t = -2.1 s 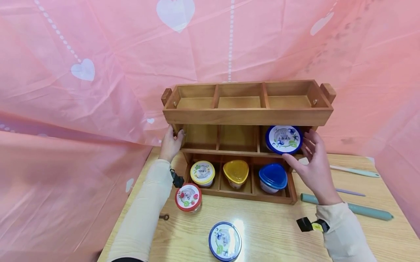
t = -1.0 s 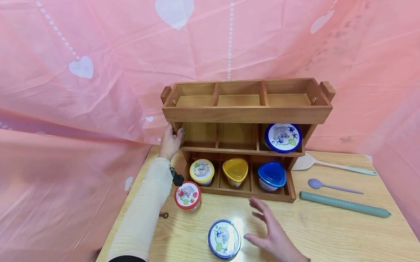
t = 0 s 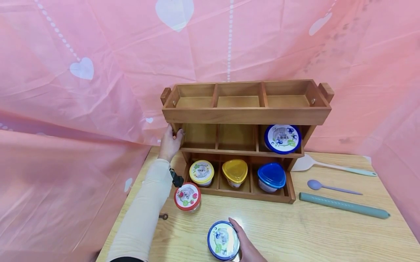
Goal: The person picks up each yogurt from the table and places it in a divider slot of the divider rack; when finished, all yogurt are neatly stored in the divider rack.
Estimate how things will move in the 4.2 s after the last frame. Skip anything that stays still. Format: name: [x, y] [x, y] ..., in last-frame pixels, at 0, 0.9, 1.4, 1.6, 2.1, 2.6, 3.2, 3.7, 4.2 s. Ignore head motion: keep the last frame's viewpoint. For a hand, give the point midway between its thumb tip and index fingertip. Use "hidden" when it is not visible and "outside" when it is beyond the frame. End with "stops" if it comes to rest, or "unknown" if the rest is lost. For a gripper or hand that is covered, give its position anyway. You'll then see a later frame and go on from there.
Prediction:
yogurt cup with blue-rimmed blueberry lid: [223, 241] [228, 220] [245, 188] [247, 175] [248, 151] [243, 142] [237, 137] [236, 138] [239, 138]
right hand: [234, 237] [238, 220] [255, 189] [258, 177] [259, 153] [253, 144] [249, 137] [247, 138] [252, 139]

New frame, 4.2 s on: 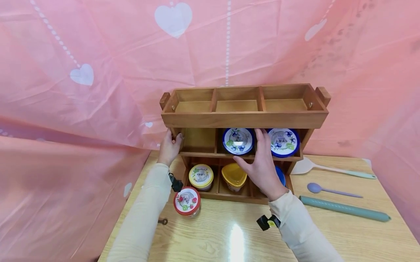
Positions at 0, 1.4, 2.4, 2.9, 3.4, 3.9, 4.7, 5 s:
right hand: [251, 142] [218, 194] [207, 202] [201, 201] [197, 201] [195, 200] [196, 205] [202, 204]

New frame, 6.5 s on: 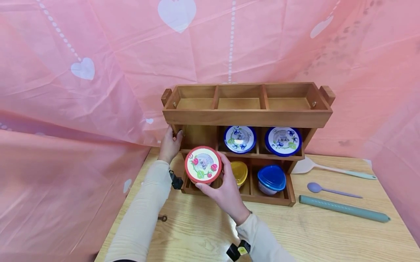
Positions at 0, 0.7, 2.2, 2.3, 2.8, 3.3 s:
yogurt cup with red-rimmed strawberry lid: [203, 165] [199, 144] [194, 137] stops
right hand: [213, 167] [209, 145] [204, 137] [204, 138] [206, 147] unknown

